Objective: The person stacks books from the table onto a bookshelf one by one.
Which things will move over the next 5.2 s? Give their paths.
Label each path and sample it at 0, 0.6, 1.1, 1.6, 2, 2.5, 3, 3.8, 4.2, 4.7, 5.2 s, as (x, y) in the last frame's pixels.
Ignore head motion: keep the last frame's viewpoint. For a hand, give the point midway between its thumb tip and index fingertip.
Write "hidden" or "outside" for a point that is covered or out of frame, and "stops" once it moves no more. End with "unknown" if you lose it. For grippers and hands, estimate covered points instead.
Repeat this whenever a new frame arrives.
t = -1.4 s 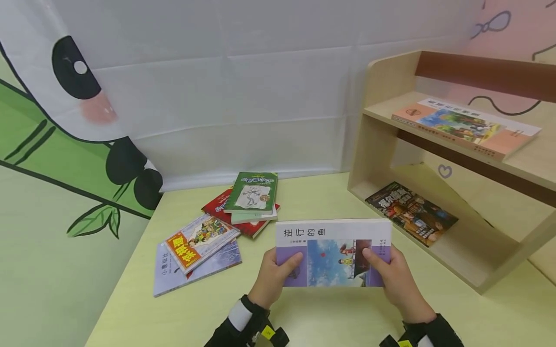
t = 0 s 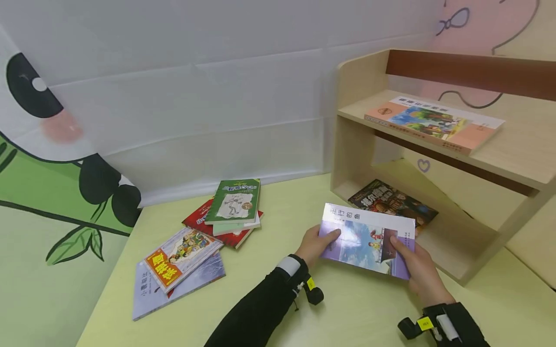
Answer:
purple and white book: (367, 240) (386, 217) (390, 220) (390, 213) (386, 211) (384, 205) (383, 203) (382, 202) (382, 203) (387, 207) (387, 207)
left hand: (329, 231) (340, 209) (347, 215) (349, 216) (351, 211) (352, 212) (364, 210) (337, 211) (276, 208) (208, 204) (203, 203)
right hand: (384, 236) (402, 220) (413, 220) unknown

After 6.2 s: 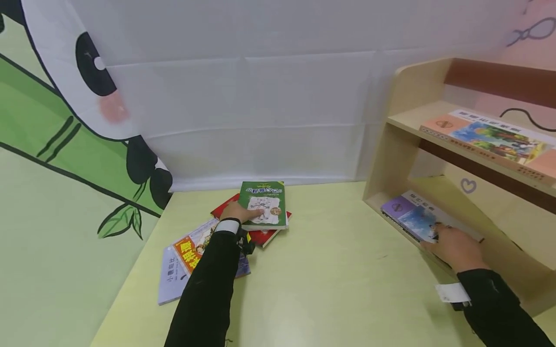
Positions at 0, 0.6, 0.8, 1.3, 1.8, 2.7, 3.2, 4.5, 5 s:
dark green book: (263, 204) (270, 214) (290, 228) (333, 238) (339, 247) (338, 303) (339, 310) (346, 290) (374, 289)
left hand: (243, 213) (252, 217) (268, 222) (304, 239) (310, 252) (301, 253) (311, 291) (302, 280) (328, 271)
right hand: (416, 237) (340, 238) (326, 242) (336, 232) (343, 240) (334, 293) (337, 300) (379, 258) (404, 279)

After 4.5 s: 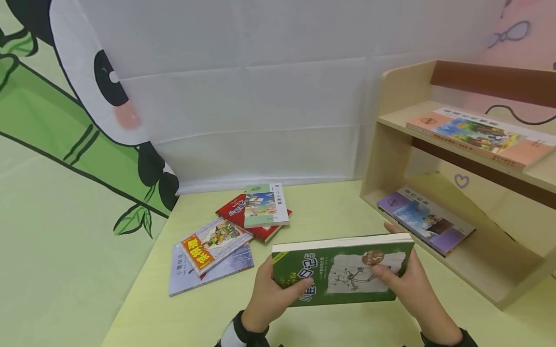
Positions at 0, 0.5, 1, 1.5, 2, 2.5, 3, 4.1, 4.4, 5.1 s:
dark green book: (341, 273) (369, 271) (407, 251) (422, 231) (419, 225) (423, 225) (423, 221) (421, 215) (425, 212) (426, 208)
left hand: (300, 264) (324, 256) (367, 229) (370, 215) (371, 219) (377, 226) (376, 217) (397, 233) (400, 228) (403, 222)
right hand: (370, 243) (392, 261) (430, 245) (441, 224) (449, 221) (452, 226) (450, 227) (422, 235) (422, 232) (423, 228)

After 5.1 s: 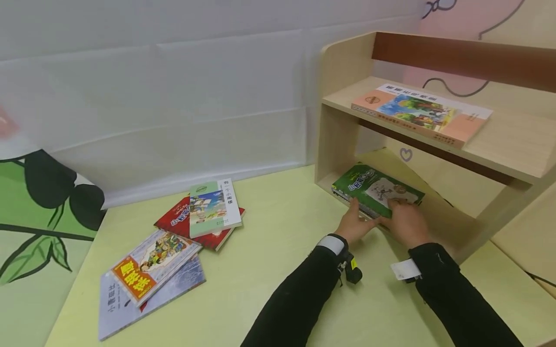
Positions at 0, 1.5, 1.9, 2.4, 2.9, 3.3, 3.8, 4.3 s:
mint green and white book: (214, 207) (215, 205) (214, 210) (212, 218) (209, 218) (217, 217) (288, 231) (294, 252)
left hand: (357, 207) (195, 205) (195, 211) (192, 222) (192, 222) (201, 224) (258, 244) (251, 252)
right hand: (375, 210) (330, 242) (327, 243) (322, 245) (313, 250) (293, 263) (286, 240) (294, 256)

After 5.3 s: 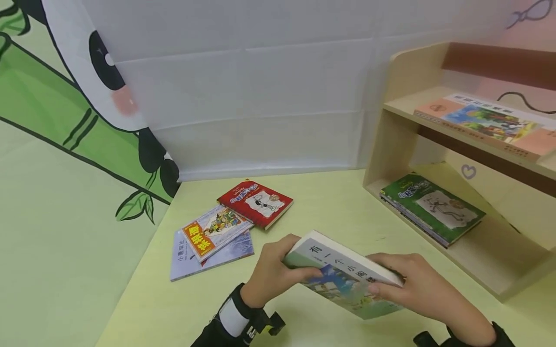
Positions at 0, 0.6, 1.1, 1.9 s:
mint green and white book: (346, 278) (348, 247) (374, 229) (471, 133)
left hand: (307, 258) (299, 232) (323, 214) (394, 141)
right hand: (356, 271) (382, 247) (409, 228) (508, 132)

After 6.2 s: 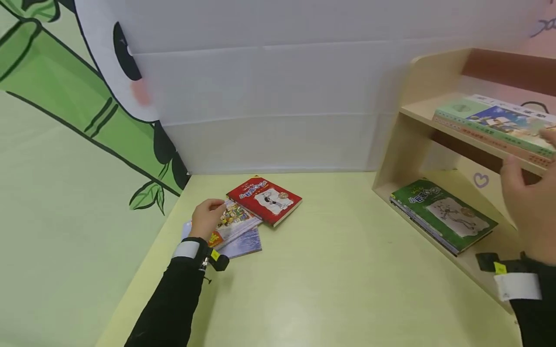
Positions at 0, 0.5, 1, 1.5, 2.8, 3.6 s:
red book: (264, 200) (264, 200) (265, 200) (270, 204) (293, 223) (298, 224)
left hand: (217, 203) (228, 209) (247, 206) (252, 213) (259, 211) (266, 214)
right hand: (521, 139) (355, 211) (322, 231) (306, 230) (303, 225) (310, 224)

